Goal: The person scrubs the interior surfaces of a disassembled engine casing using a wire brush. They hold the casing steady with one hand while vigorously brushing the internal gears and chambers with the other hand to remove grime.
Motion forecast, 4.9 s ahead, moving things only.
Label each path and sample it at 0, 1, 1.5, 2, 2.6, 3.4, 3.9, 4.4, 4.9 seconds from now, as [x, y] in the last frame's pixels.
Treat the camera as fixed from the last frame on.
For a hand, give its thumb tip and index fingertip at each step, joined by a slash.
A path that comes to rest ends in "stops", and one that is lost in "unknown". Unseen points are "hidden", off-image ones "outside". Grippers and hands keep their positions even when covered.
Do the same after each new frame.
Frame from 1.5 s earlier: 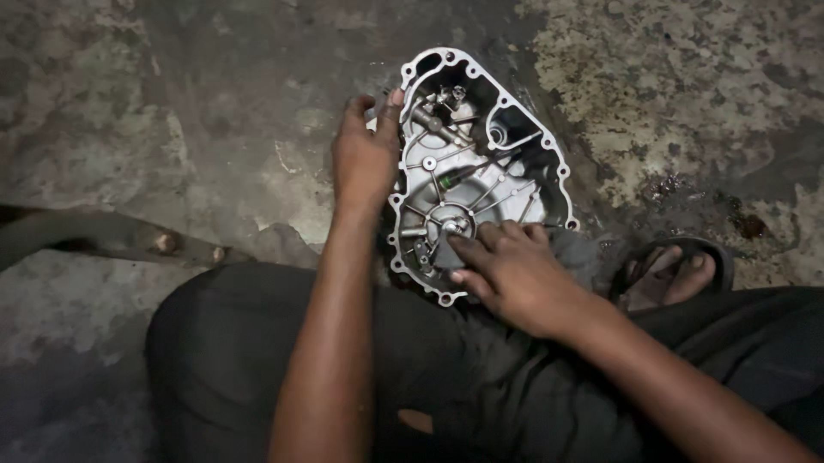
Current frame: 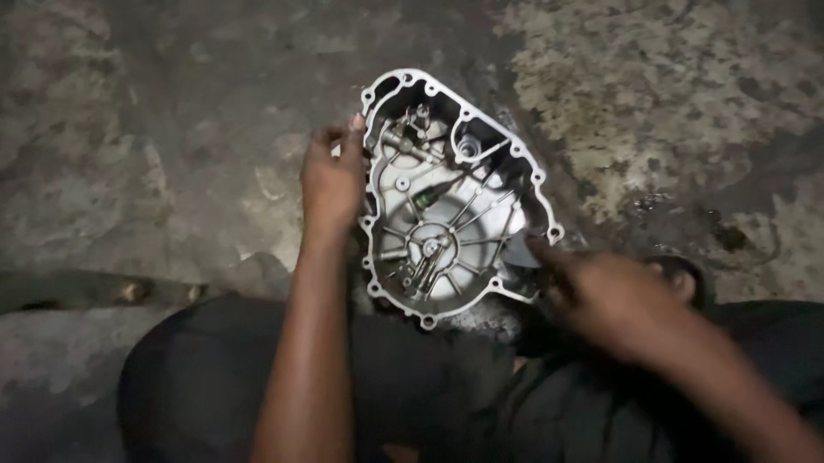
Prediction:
dark grey cleaning rag: [537, 266] [505, 259] [509, 251] [507, 255] [504, 248] [529, 256] [521, 289] [508, 283] [512, 283]
left hand: [360, 121]/[346, 132] [380, 131]/[361, 139] [389, 131]/[363, 131] [385, 133]/[362, 130] [384, 129]/[364, 137] stops
right hand: [554, 299]/[538, 244] [501, 261]/[510, 232] [534, 270]/[519, 230] [532, 274]/[514, 230] [524, 265]/[510, 221] [547, 266]/[536, 239] [505, 246]/[498, 231] [510, 298]/[500, 265] [518, 304]/[505, 278]

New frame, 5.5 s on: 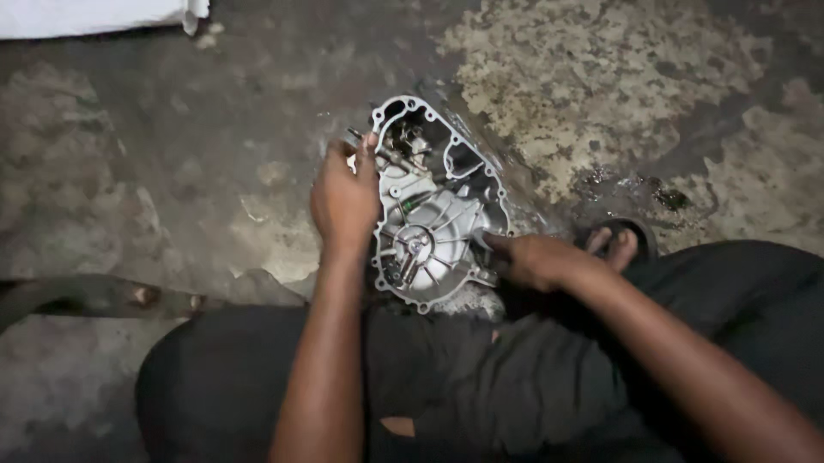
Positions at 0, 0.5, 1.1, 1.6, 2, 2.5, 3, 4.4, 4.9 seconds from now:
silver metal engine casing: [438, 207] [395, 245] [354, 221] [369, 242] [395, 274] [427, 206] stops
dark grey cleaning rag: [493, 257] [455, 297] [413, 260] [455, 267] [475, 291] [545, 213] [502, 298] [509, 311] [499, 297]
left hand: [370, 138]/[351, 151] [331, 182]/[305, 191] [314, 204]/[275, 193] [329, 207]/[288, 203] [347, 244]/[340, 253] [366, 160]/[349, 170] [366, 169]/[358, 171] [370, 166]/[365, 177] [371, 168]/[368, 181]
right hand: [499, 273]/[486, 243] [457, 307]/[447, 288] [408, 253]/[400, 226] [414, 251]/[408, 240] [471, 290]/[457, 249] [545, 215]/[540, 170] [504, 315]/[482, 265] [497, 296]/[488, 266] [511, 313]/[487, 271]

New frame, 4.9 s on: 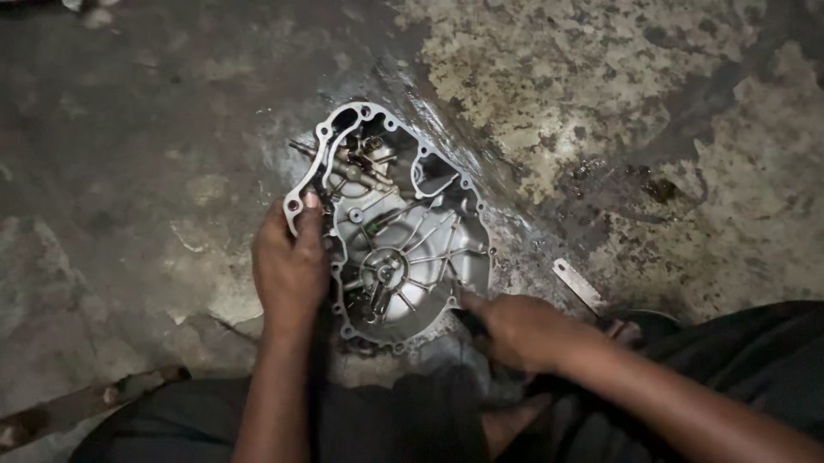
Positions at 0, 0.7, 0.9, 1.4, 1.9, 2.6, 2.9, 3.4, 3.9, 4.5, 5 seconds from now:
silver metal engine casing: [393, 229] [401, 216] [398, 221] [403, 191] [391, 194] [383, 199] [403, 202] [406, 203] [403, 196] [403, 203] [404, 194]
dark grey cleaning rag: [476, 324] [456, 337] [433, 341] [470, 280] [461, 271] [436, 314] [451, 301] [473, 287] [502, 288] [488, 304] [519, 268]
left hand: [314, 198]/[314, 208] [315, 192]/[313, 199] [315, 194]/[314, 201] [316, 167]/[307, 179] [333, 261]/[292, 245] [299, 266]/[270, 254] [363, 237]/[290, 229] [368, 240]/[300, 234] [361, 233]/[291, 227] [364, 238]/[297, 227] [364, 231]/[290, 222]
right hand: [491, 344]/[462, 293] [484, 385]/[456, 334] [486, 373]/[431, 320] [492, 325]/[476, 253] [480, 311]/[468, 239] [456, 332]/[419, 277] [464, 333]/[450, 267] [492, 321]/[470, 262] [504, 320]/[500, 262] [502, 351]/[498, 270] [522, 289]/[542, 230]

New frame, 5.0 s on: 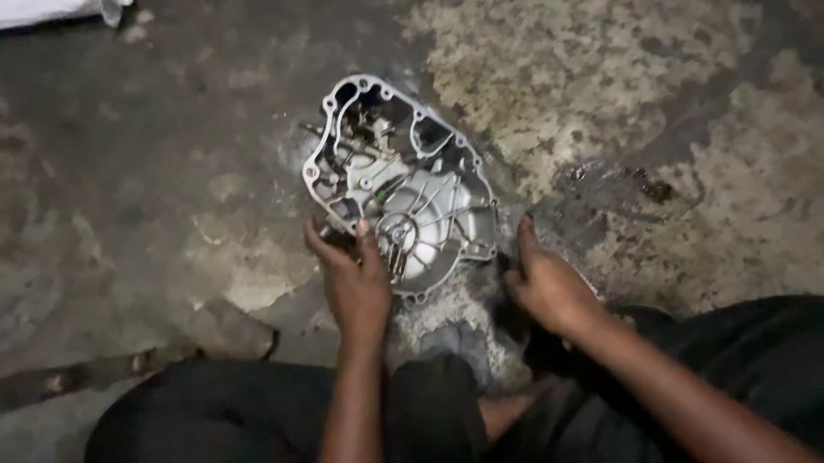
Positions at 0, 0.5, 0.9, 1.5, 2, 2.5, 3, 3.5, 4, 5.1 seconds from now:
dark grey cleaning rag: [515, 261] [481, 286] [492, 261] [479, 270] [491, 277] [507, 285] [462, 242] [466, 259] [471, 264] [441, 254]
right hand: [517, 280]/[537, 225] [490, 311]/[498, 255] [492, 274]/[493, 229] [470, 260]/[452, 222] [472, 258]/[464, 252] [488, 262]/[477, 259] [481, 267]/[461, 245] [443, 253]/[434, 238] [454, 252]/[436, 253] [441, 254]/[438, 252]

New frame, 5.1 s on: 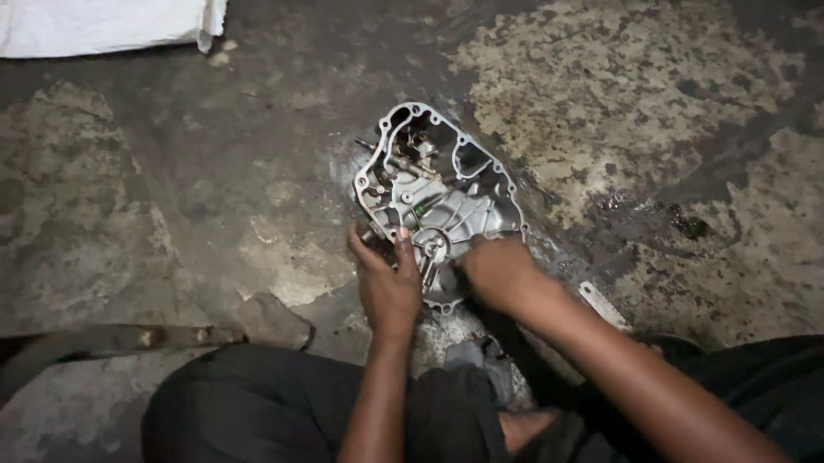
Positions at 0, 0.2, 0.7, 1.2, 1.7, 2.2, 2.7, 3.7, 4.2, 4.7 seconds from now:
dark grey cleaning rag: [474, 271] [467, 269] [467, 276] [465, 273] [463, 267] [461, 234] [471, 219] [464, 225] [482, 277] [489, 267]
left hand: [404, 229]/[349, 219] [405, 229]/[348, 218] [404, 231]/[350, 222] [404, 231]/[351, 221] [402, 231]/[348, 221] [405, 234]/[352, 224] [406, 235]/[352, 223] [401, 238]/[349, 227] [406, 243]/[351, 219] [390, 247]/[344, 195]
right hand: [473, 271]/[470, 270] [472, 280]/[475, 276] [473, 282]/[474, 275] [471, 289]/[470, 277] [472, 279]/[474, 275] [478, 257]/[455, 217] [480, 234]/[469, 195] [459, 256]/[455, 213] [467, 268]/[449, 238] [484, 259]/[485, 212]

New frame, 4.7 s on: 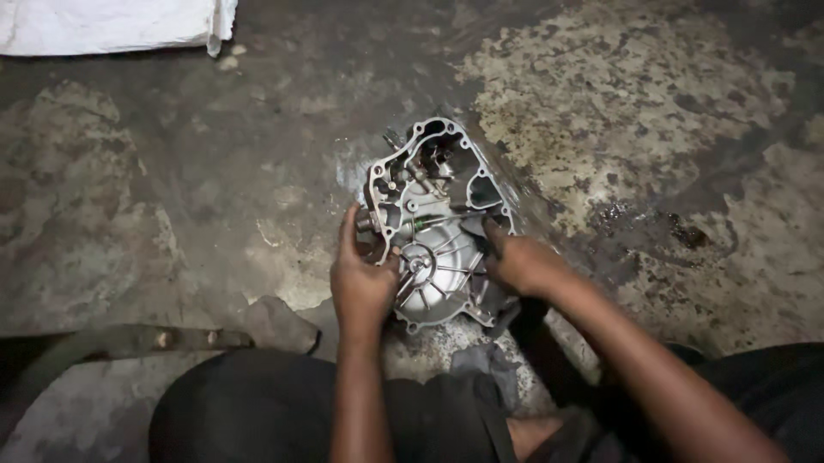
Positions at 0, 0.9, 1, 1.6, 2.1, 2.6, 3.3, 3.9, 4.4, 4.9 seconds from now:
silver metal engine casing: [439, 224] [437, 224] [434, 226] [441, 218] [436, 223] [421, 222] [448, 217] stops
dark grey cleaning rag: [493, 273] [487, 270] [490, 268] [487, 270] [490, 274] [479, 265] [568, 287] [562, 289] [551, 308] [548, 289]
left hand: [399, 251]/[355, 199] [392, 245]/[353, 209] [388, 244]/[350, 209] [396, 246]/[353, 203] [393, 245]/[350, 211] [382, 240]/[342, 212] [516, 267]/[501, 231] [536, 269]/[533, 269] [514, 264]/[514, 260] [533, 292]/[531, 281]
right hand: [488, 264]/[489, 219] [480, 262]/[487, 251] [479, 260]/[491, 254] [463, 241]/[473, 234] [477, 244]/[483, 216] [459, 227]/[459, 229] [588, 259]/[572, 258] [565, 260]/[545, 273] [543, 294]/[534, 300] [525, 272]/[534, 280]

